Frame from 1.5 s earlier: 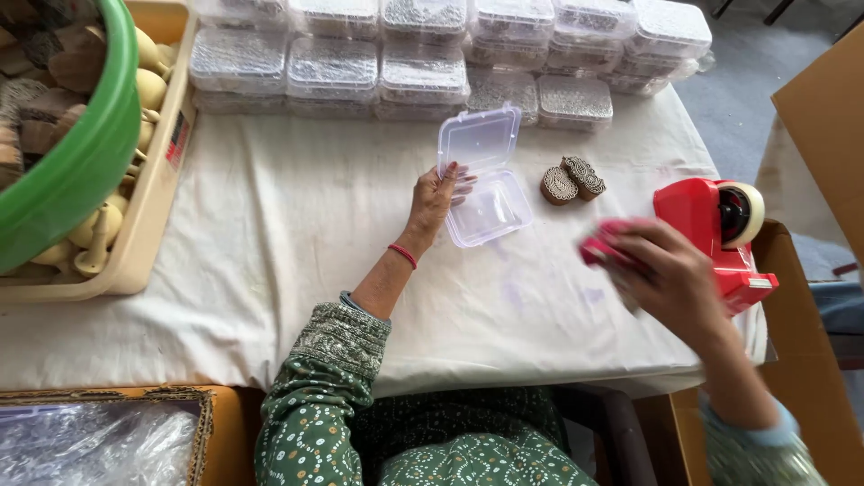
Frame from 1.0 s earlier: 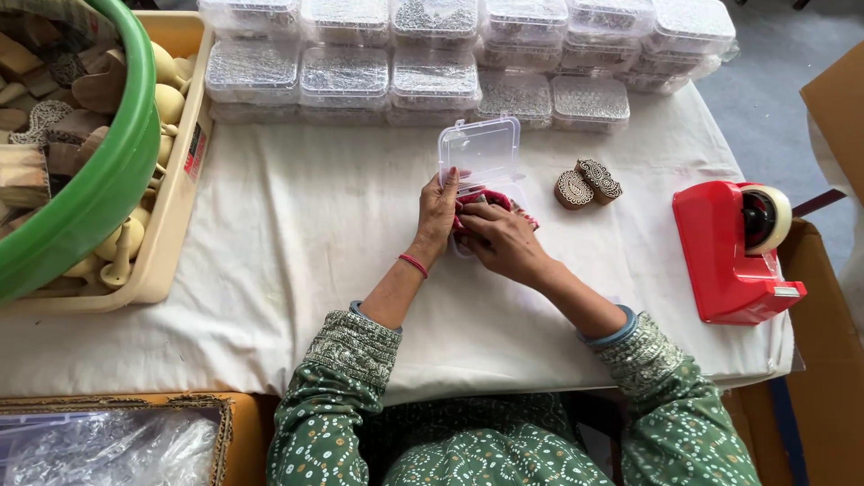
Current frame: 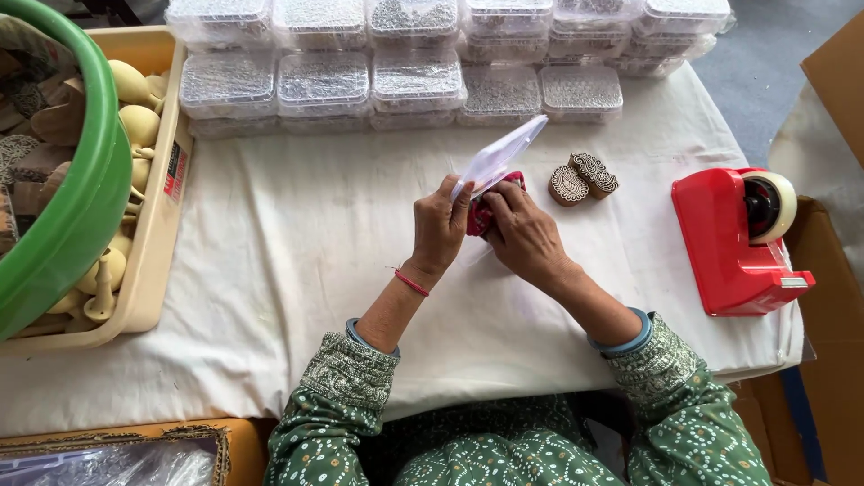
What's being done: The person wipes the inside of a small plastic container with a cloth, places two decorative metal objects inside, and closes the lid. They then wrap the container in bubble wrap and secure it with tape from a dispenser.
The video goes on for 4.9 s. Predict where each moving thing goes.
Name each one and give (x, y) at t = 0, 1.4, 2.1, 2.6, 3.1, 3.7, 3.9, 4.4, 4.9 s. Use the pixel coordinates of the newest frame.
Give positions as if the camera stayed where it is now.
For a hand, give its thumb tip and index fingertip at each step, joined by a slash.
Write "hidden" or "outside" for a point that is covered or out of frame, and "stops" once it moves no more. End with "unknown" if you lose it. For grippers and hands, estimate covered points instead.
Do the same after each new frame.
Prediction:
small clear plastic container with hinged lid: (495, 167) (454, 171) (518, 225) (501, 213) (451, 164) (479, 177) (463, 171) (464, 166) (482, 172)
red floral cloth: (489, 205) (559, 199) (513, 238) (511, 229) (518, 204) (544, 186) (505, 217) (491, 206) (524, 189)
left hand: (472, 183)/(470, 182) (410, 164)/(431, 161) (483, 189)/(500, 178) (468, 183)/(475, 158) (404, 159)/(426, 161) (451, 183)/(460, 183) (442, 186)/(444, 175) (450, 193)/(462, 184) (468, 198)/(479, 183)
right hand: (484, 227)/(485, 198) (558, 195)/(549, 184) (509, 211)/(492, 207) (523, 207)/(512, 203) (531, 193)/(522, 181) (554, 184)/(555, 171) (511, 216)/(519, 193) (479, 237)/(461, 228) (512, 211)/(518, 194)

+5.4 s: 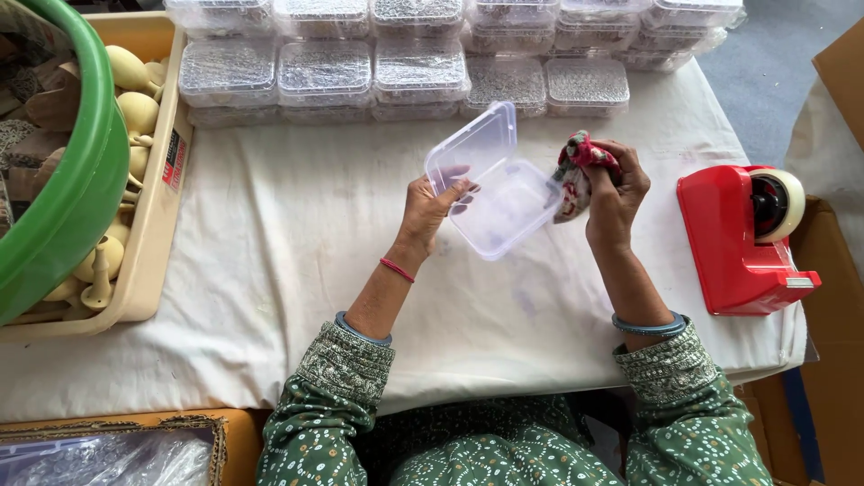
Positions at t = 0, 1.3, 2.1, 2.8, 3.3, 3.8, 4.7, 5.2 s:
small clear plastic container with hinged lid: (497, 186) (511, 255) (495, 208) (472, 195) (484, 170) (474, 171) stops
red floral cloth: (578, 173) (508, 179) (541, 215) (626, 246) stops
left hand: (467, 181)/(471, 171) (503, 210)/(507, 201) (465, 173)/(489, 171) (438, 159)/(454, 154) (463, 172)/(429, 145) (489, 227)/(461, 164) (484, 233)/(464, 157) (481, 232)/(462, 157)
right hand: (586, 162)/(589, 147) (511, 193)/(508, 171) (557, 215)/(552, 200) (544, 237)/(541, 207) (519, 219)/(524, 216) (560, 211)/(549, 182) (611, 182)/(615, 159) (588, 196)/(580, 157)

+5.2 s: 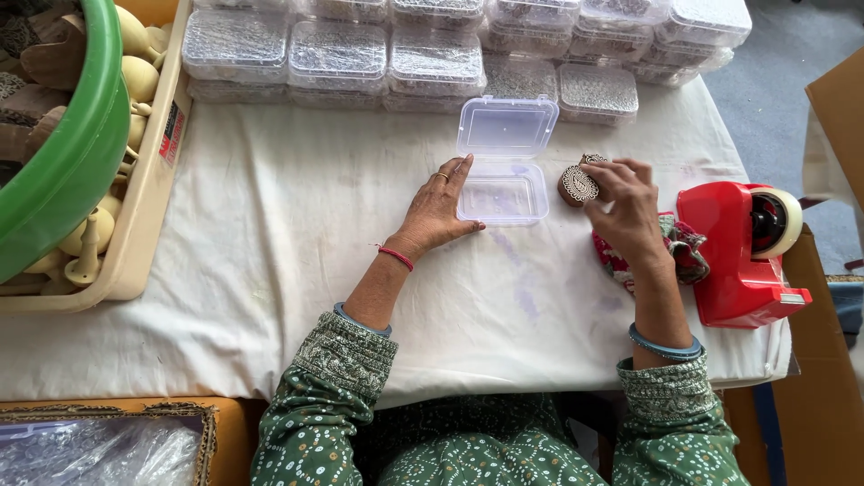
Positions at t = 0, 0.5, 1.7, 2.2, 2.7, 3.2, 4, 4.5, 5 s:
round carved decorative block: (578, 185) (575, 185) (555, 182) (479, 190) stops
oblong carved decorative block: (595, 162) (595, 162) (595, 162) (595, 162) (595, 162) (595, 162) (598, 170) (515, 186) (512, 188)
right hand: (592, 205)/(587, 166) (581, 214)/(571, 156) (557, 211)/(554, 156) (484, 212)/(480, 178) (484, 212)/(487, 186) (535, 175)/(539, 152) (598, 182)/(614, 157) (517, 200)/(531, 187) (516, 198)/(532, 188)

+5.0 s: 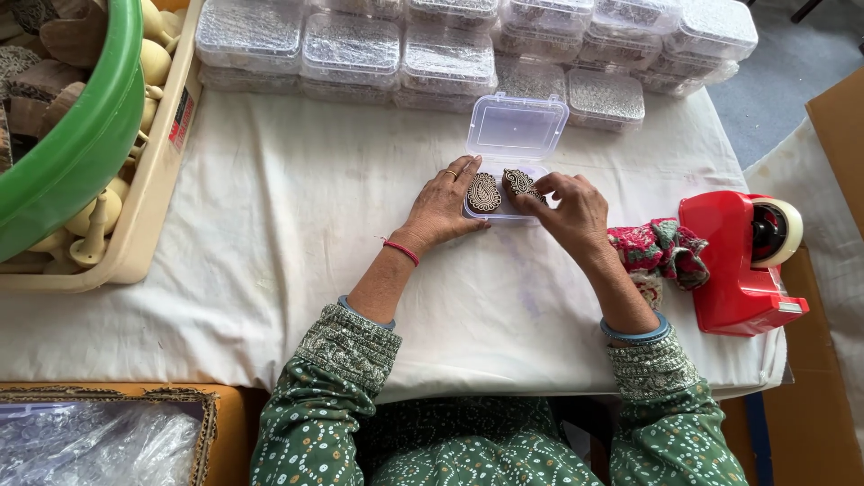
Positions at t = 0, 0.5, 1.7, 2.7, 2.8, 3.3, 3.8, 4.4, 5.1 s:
small clear plastic container with hinged lid: (510, 165) (510, 165) (525, 187) (518, 189) (517, 189) (513, 190) (510, 190) stops
left hand: (490, 233)/(479, 157) (489, 232)/(477, 157) (478, 237)/(481, 173) (490, 235)/(488, 171) (489, 236)/(488, 172) (486, 231)/(487, 175) (484, 228)/(487, 177) (486, 230)/(480, 155) (487, 229)/(470, 152)
right hand: (523, 198)/(540, 189) (565, 155)/(570, 129) (543, 184)/(543, 177) (541, 187)/(541, 177) (541, 187)/(541, 177) (544, 190)/(542, 182) (542, 191)/(542, 184) (544, 183)/(543, 181) (610, 249)/(629, 217)

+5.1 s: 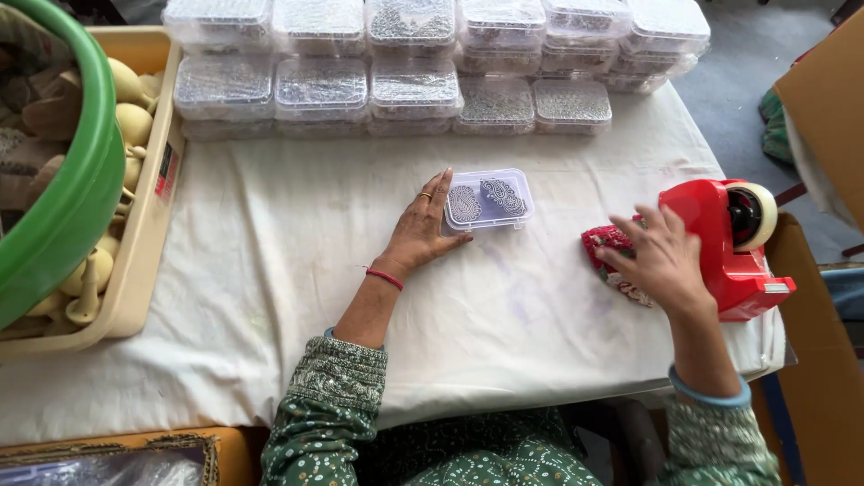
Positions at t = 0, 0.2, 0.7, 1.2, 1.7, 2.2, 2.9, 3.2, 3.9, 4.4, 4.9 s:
small clear plastic container with hinged lid: (489, 200) (489, 200) (463, 206) (493, 193) stops
red floral cloth: (610, 257) (614, 250) (470, 188) (587, 240) (647, 250) stops
sheet of clear plastic wrap: (142, 471) (142, 471) (142, 471) (142, 471) (142, 471) (142, 471) (142, 471) (142, 471) (394, 258) (456, 229) (496, 192)
left hand: (473, 242)/(449, 169) (470, 240)/(447, 170) (469, 240)/(439, 165) (467, 240)/(447, 173) (457, 248)/(433, 182) (175, 239)/(95, 167) outside outside (360, 246)/(371, 203) (428, 174)/(423, 146) (456, 195)/(472, 181)
right hand: (595, 250)/(611, 217) (621, 253)/(623, 228) (483, 193)/(477, 178) (589, 238)/(588, 230) (507, 205)/(513, 160) (499, 199)/(499, 170) (505, 201)/(505, 173) (505, 203)/(506, 174) (510, 207)/(513, 170) (500, 213)/(486, 188) (524, 192)/(523, 171)

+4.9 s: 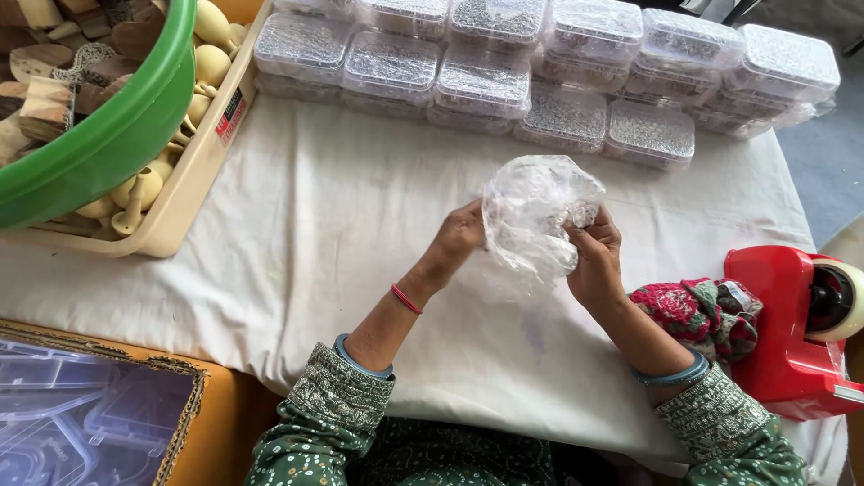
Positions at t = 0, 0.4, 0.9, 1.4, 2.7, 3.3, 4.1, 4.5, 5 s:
sheet of clear plastic wrap: (537, 219) (519, 199) (530, 215) (525, 161) (515, 207) (520, 231) (534, 261) (515, 291) (511, 281)
left hand: (491, 215)/(512, 203) (490, 206)/(487, 185) (486, 214)/(493, 188) (386, 169)/(390, 154) (391, 187)/(386, 181) (414, 196)/(406, 189) (412, 187)/(433, 173) (403, 221)/(441, 200) (406, 222)/(451, 199)
right hand: (566, 226)/(571, 204) (577, 231)/(600, 200) (566, 227)/(571, 213) (633, 189)/(632, 183) (630, 193)/(626, 204) (619, 229)/(615, 200) (639, 215)/(623, 194) (561, 250)/(562, 213) (582, 228)/(598, 240)

